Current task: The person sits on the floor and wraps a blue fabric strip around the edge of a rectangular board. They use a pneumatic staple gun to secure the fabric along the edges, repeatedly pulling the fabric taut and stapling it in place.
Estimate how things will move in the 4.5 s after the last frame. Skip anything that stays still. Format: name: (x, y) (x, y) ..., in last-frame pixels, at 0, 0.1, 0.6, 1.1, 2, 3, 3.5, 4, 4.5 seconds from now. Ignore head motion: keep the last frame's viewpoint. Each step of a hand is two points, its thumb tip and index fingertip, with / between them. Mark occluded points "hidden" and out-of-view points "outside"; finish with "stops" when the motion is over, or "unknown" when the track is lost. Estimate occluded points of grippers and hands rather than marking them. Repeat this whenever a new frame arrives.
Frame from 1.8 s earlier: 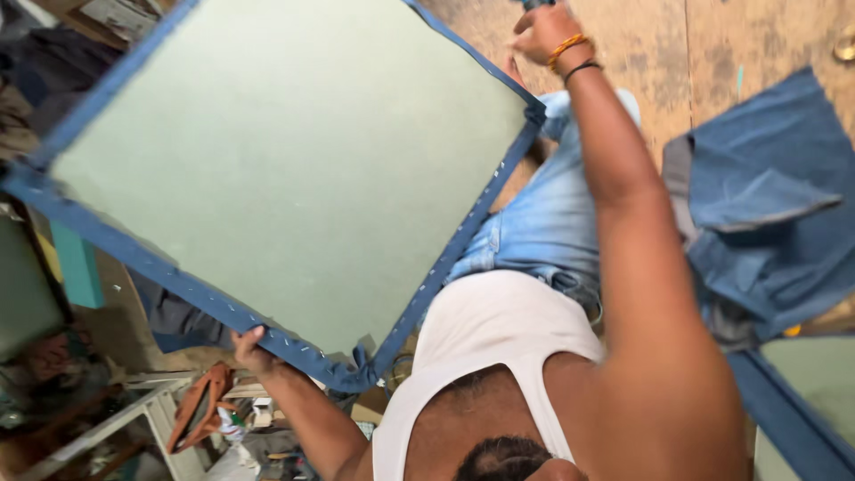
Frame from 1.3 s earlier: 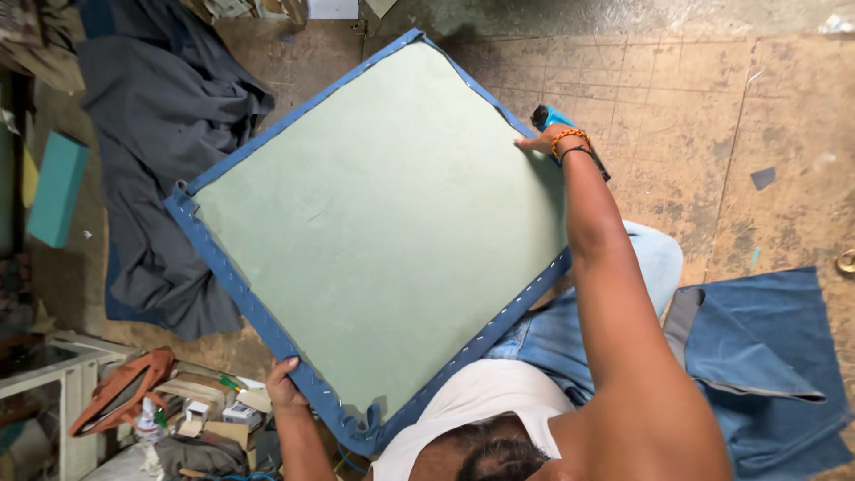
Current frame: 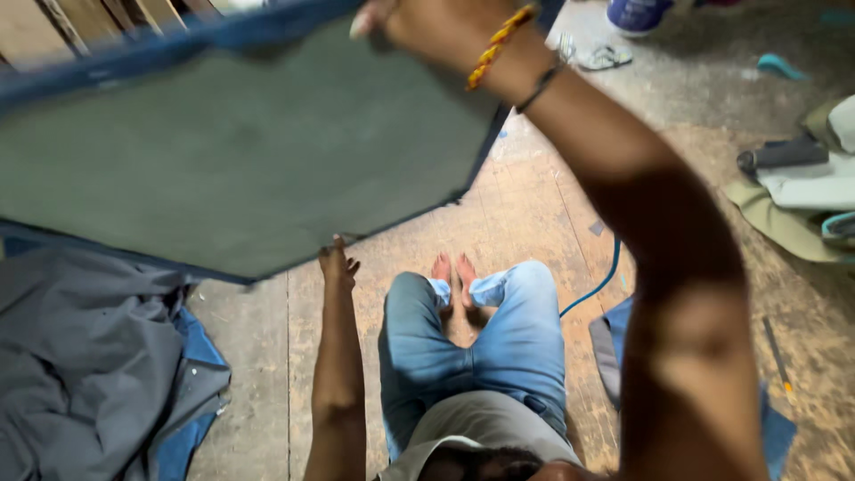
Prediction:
green board with blue fabric edging: (254, 147) (279, 159) (438, 172) (451, 225) (444, 223) (444, 203) (432, 208) (421, 204) (438, 193)
blue pneumatic staple gun: hidden hidden (452, 56) (511, 142) (617, 162) (599, 175) (588, 138) (569, 132) (599, 128)
left hand: (333, 224)/(322, 231) (326, 222)/(298, 223) (389, 179)/(369, 159) (419, 207)/(405, 196) (422, 215)/(427, 186) (475, 179)/(468, 159) (466, 175)/(460, 161) (444, 166)/(441, 160) (480, 156)/(483, 144)
right hand: (361, 26)/(375, 13) (353, 51)/(371, 23) (454, 125)/(466, 109) (494, 194)/(511, 175) (610, 148)/(614, 154) (579, 209)/(576, 195) (547, 170)/(556, 148) (531, 161)/(547, 146) (576, 157)/(583, 145)

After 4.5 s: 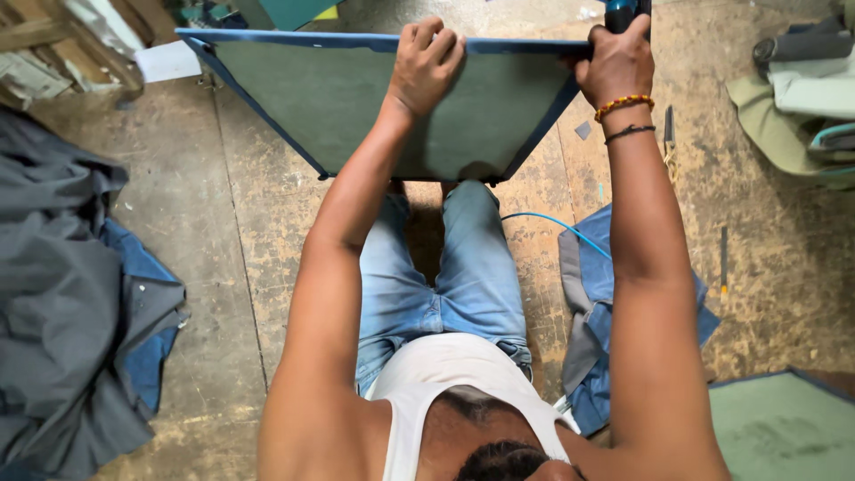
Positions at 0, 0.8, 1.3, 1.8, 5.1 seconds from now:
blue pneumatic staple gun: (623, 16) (615, 39) (621, 33) (628, 20) (539, 208)
left hand: (457, 55)/(462, 36) (459, 61)/(465, 48) (448, 55)/(435, 55) (456, 33)/(459, 68) unknown
right hand: (584, 57)/(596, 40) (566, 60)/(594, 50) (568, 65)/(593, 55) (590, 77)/(599, 58) (522, 228)/(535, 224)

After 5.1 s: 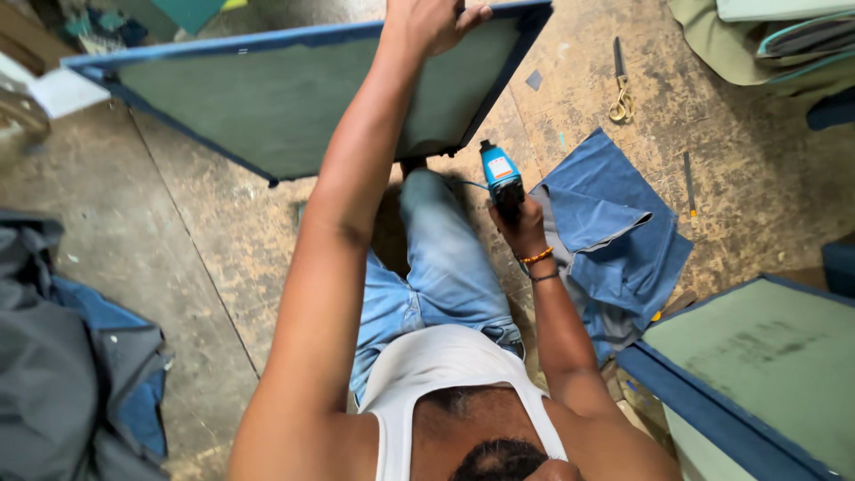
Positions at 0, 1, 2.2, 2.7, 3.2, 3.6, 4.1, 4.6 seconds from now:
green board with blue fabric edging: hidden (355, 102) (343, 112) (351, 109) (361, 104) (369, 101) (370, 114) (363, 119)
blue pneumatic staple gun: (502, 180) (522, 94) (536, 111) (518, 141) (492, 94) (451, 70) (445, 76) outside
right hand: (489, 204)/(501, 198) (499, 119)/(504, 119) (512, 133)/(517, 138) (500, 166)/(508, 162) (476, 128)/(484, 123) (440, 107)/(450, 93) (430, 115)/(464, 75) (383, 60)/(372, 42)

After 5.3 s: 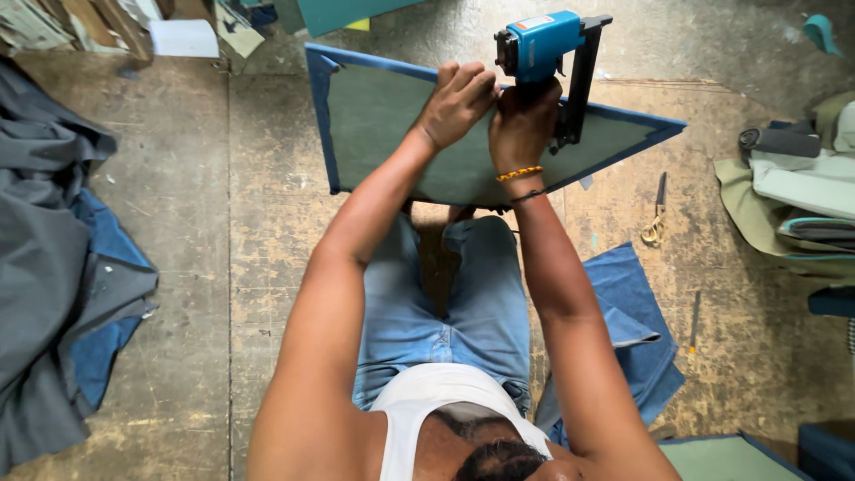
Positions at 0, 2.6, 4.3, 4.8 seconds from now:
green board with blue fabric edging: (468, 140) (475, 149) (441, 138) (433, 136)
blue pneumatic staple gun: (548, 56) (561, 154) (513, 96) (516, 105)
left hand: (495, 96)/(497, 90) (505, 103)/(481, 89) (365, 69)/(370, 66) (352, 96)/(357, 90)
right hand: (500, 90)/(507, 94) (535, 173)/(569, 163) (530, 114)/(534, 109) (510, 112)/(525, 95)

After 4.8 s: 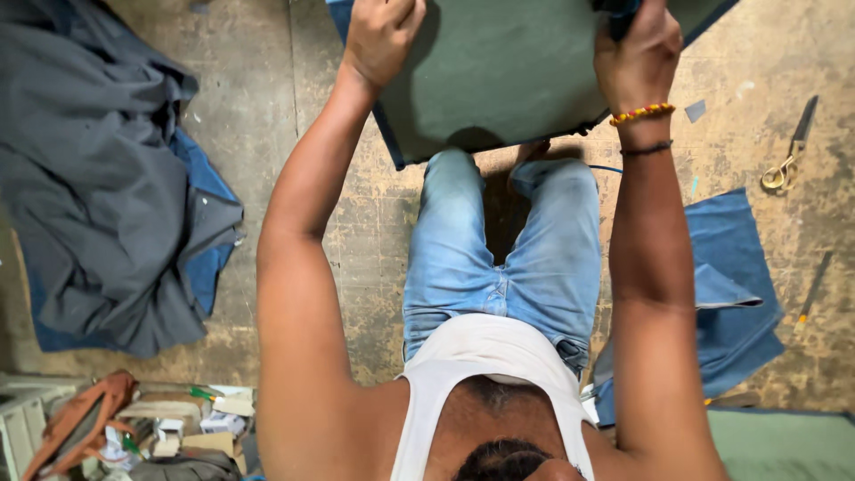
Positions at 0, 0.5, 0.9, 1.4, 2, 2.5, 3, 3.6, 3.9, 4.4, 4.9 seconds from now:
green board with blue fabric edging: (508, 60) (562, 57) (542, 48) (542, 46) (542, 43) (532, 44) (525, 56) (515, 58) (510, 59) (501, 68) (519, 98)
blue pneumatic staple gun: (617, 13) (510, 70) (505, 57) (550, 57) (527, 2) (510, 14) (458, 66) (453, 71) (458, 65) (659, 213) (624, 342)
left hand: (416, 16)/(421, 7) (425, 35)/(425, 33) (443, 18)/(448, 8) unknown
right hand: (609, 23)/outside (475, 105)/(487, 103) (462, 90)/(470, 92) (500, 94)/(516, 90) (496, 43)/(512, 38) (481, 48)/(496, 52) (427, 103)/(435, 110) (415, 106)/(422, 109) (422, 105)/(430, 114) (629, 233)/(658, 221) (601, 347)/(608, 351)

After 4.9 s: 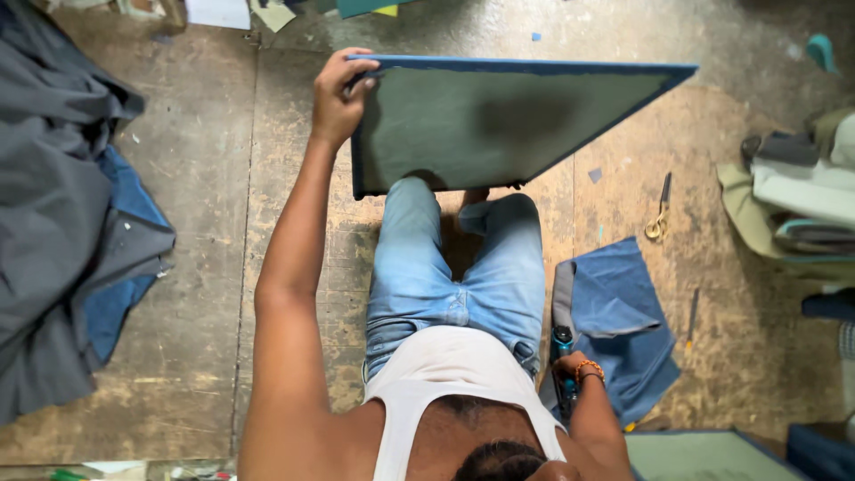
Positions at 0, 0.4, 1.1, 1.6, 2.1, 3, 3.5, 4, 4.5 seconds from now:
green board with blue fabric edging: (488, 120) (423, 124) (404, 117) (402, 119) (402, 118) (390, 129) (442, 114) (497, 131) (512, 122)
blue pneumatic staple gun: (564, 358) (544, 385) (519, 380) (519, 373) (544, 342) (528, 343) stops
left hand: (371, 83)/(373, 64) (332, 76)/(315, 59) (286, 62)/(271, 52) (283, 62)/(265, 51) (279, 68)/(256, 50) (287, 104)/(239, 68) (364, 59)/(356, 38) (433, 42)/(433, 47) (448, 40)/(436, 24)
right hand: (545, 363)/(551, 368) (535, 394)/(543, 401) (522, 398)/(525, 401) (523, 399)/(524, 400) (548, 369)/(542, 371) (509, 368)/(511, 367) (574, 267)/(579, 260) (531, 275)/(534, 276) (528, 361)/(525, 370)

